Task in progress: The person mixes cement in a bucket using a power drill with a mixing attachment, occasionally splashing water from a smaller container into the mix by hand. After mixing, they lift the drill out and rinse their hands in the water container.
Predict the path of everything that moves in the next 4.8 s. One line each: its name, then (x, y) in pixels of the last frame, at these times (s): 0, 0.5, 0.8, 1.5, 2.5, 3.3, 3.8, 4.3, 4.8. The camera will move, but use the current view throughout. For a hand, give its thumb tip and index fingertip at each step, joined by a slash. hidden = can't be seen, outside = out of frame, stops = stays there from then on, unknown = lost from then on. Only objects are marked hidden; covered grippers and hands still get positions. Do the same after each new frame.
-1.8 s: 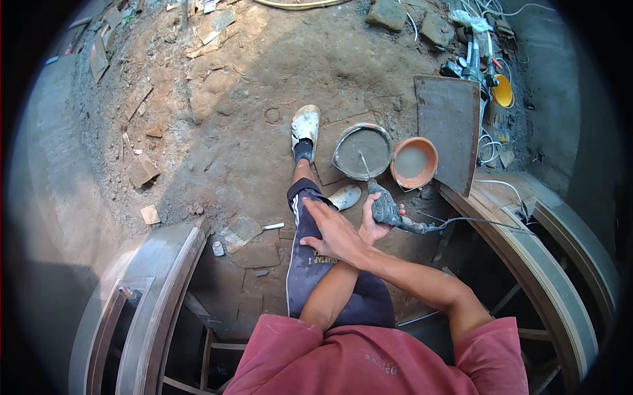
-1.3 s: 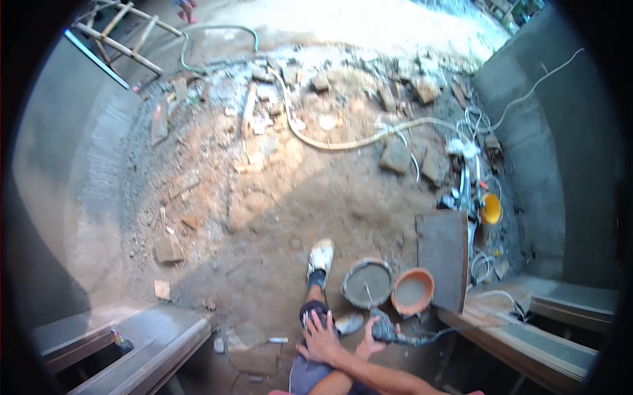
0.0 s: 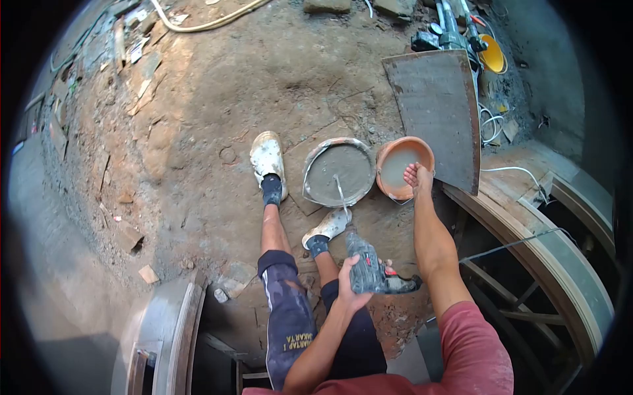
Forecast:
power drill with mixing attachment: (365, 269) (365, 263) (370, 266) (368, 261) (372, 248) (373, 249) (370, 246) (374, 253) (383, 255)
left hand: (355, 254)/(379, 259) (353, 257)/(380, 260) (362, 257)/(384, 258) (360, 248)/(380, 250) (362, 234)/(389, 236) (358, 233)/(384, 233) (359, 228)/(385, 232) (361, 238)/(388, 242) (369, 238)/(389, 237)
right hand: (416, 159)/(409, 163) (399, 158)/(394, 160) (370, 165)/(363, 170) (284, 110)/(284, 65) (251, 317)/(252, 301) (444, 144)/(407, 122) outside/(434, 392) (441, 394)/outside (403, 284)/(413, 253)

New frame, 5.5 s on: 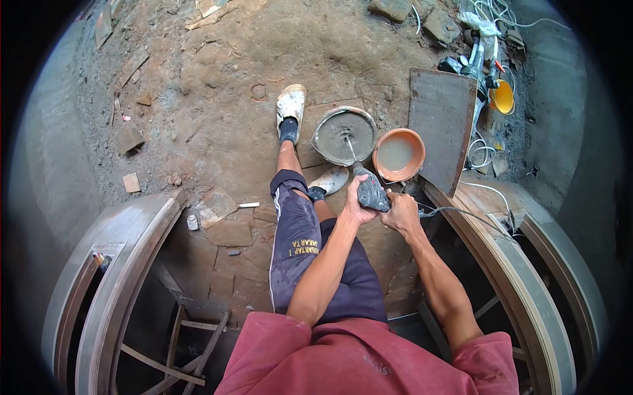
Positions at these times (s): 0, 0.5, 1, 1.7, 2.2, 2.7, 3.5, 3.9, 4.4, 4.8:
power drill with mixing attachment: (370, 190) (375, 184) (374, 182) (374, 180) (372, 180) (372, 178) (380, 176) (382, 182) (374, 186) (368, 184)
left hand: (366, 172)/(377, 177) (371, 166)/(381, 172) (371, 163)/(379, 168) (370, 160)/(379, 169) (368, 162)/(376, 168) (367, 159)/(376, 166) (377, 156)/(384, 166) (378, 160)/(386, 170) (369, 166)/(379, 174) (363, 164)/(373, 172)

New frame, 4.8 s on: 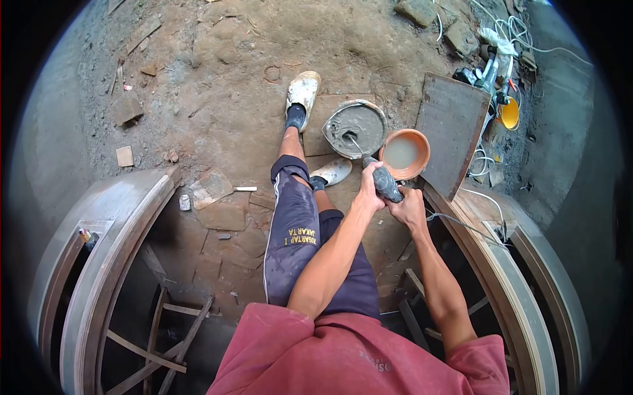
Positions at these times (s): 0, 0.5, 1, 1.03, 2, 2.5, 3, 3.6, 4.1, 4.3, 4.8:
power drill with mixing attachment: (382, 180) (380, 170) (385, 163) (385, 163) (401, 168) (399, 176) (393, 181) (384, 181) (378, 173) (380, 169) (387, 162)
left hand: (378, 159)/(387, 169) (378, 150)/(386, 159) (384, 143)/(389, 152) (384, 143)/(390, 152) (402, 148)/(406, 159) (400, 154)/(403, 165) (392, 160)/(397, 170) (381, 159)/(390, 170) (378, 153)/(385, 162) (379, 149)/(386, 158) (388, 142)/(393, 152)
right hand: (386, 195)/(394, 187) (386, 186)/(393, 179) (390, 178)/(396, 172) (390, 178)/(397, 172) (403, 184)/(410, 180) (401, 191)/(407, 186) (395, 196)/(402, 190) (387, 198)/(395, 192) (382, 190)/(390, 182) (383, 186)/(390, 178) (390, 178)/(398, 172)

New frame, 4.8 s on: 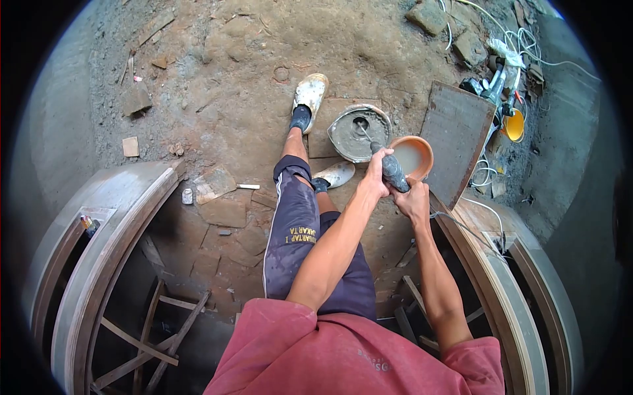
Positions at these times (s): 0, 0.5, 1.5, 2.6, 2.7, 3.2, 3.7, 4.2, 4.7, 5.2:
power drill with mixing attachment: (390, 167) (399, 170) (393, 186) (383, 176) (383, 174) (392, 168) (401, 172) (400, 181) (394, 188) (385, 185)
left hand: (391, 147)/(396, 158) (400, 150)/(406, 163) (395, 165)/(399, 177) (383, 155)/(388, 165) (385, 153)/(390, 163) (394, 148)/(398, 159) (404, 153)/(404, 162) (404, 162)/(404, 172) (396, 170)/(396, 177) (386, 166)/(388, 174)
right hand: (392, 183)/(400, 177) (400, 187)/(407, 182) (397, 202)/(403, 196) (388, 193)/(395, 190) (388, 191)/(395, 186) (393, 184)/(401, 180) (402, 189)/(409, 187) (402, 198)/(407, 195) (397, 206)/(401, 204) (388, 204)/(394, 201)

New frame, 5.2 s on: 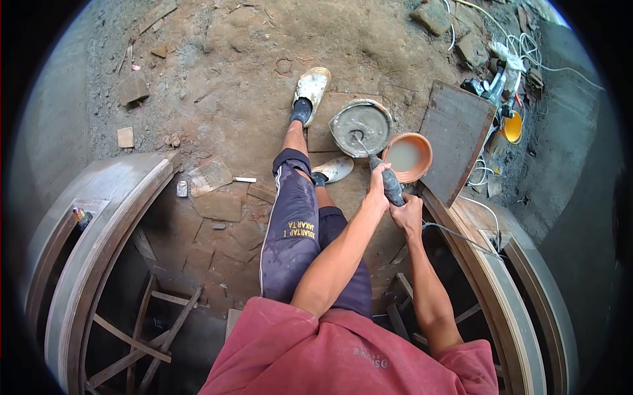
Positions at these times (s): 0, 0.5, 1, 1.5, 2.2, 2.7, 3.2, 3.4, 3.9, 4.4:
power drill with mixing attachment: (388, 180) (383, 171) (393, 164) (401, 175) (393, 175) (395, 172) (395, 173) (395, 173) (397, 182) (399, 178)
left hand: (389, 161)/(391, 169) (380, 151)/(387, 160) (389, 144)/(397, 155) (399, 157)/(401, 163) (390, 156)/(395, 166) (392, 152)/(398, 163) (390, 153)/(397, 164) (390, 152)/(396, 163) (392, 160)/(400, 174) (396, 158)/(402, 172)
right hand: (391, 198)/(396, 196) (384, 185)/(394, 181) (395, 180)/(403, 177) (403, 192)/(408, 192) (391, 190)/(401, 190) (393, 187)/(403, 188) (397, 189)/(403, 187) (396, 188)/(402, 186) (396, 201)/(404, 200) (395, 196)/(404, 197)

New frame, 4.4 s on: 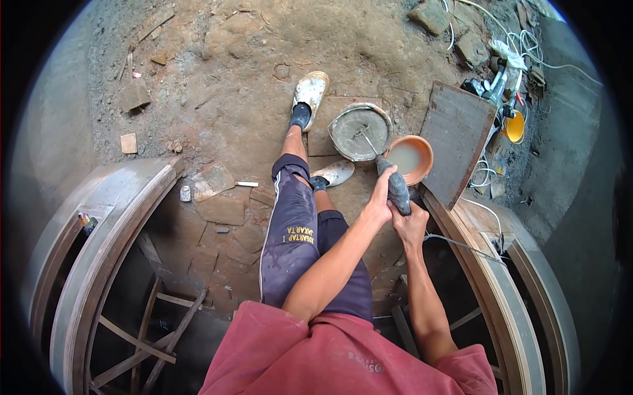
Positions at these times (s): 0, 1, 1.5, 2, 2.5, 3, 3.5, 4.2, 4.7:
power drill with mixing attachment: (396, 184) (404, 195) (395, 179) stops
left hand: (393, 163)/(400, 177) (403, 176)/(405, 187) (395, 160)/(399, 170) stops
right hand: (392, 202)/(401, 202) (397, 213)/(405, 214) (391, 194)/(399, 198) stops

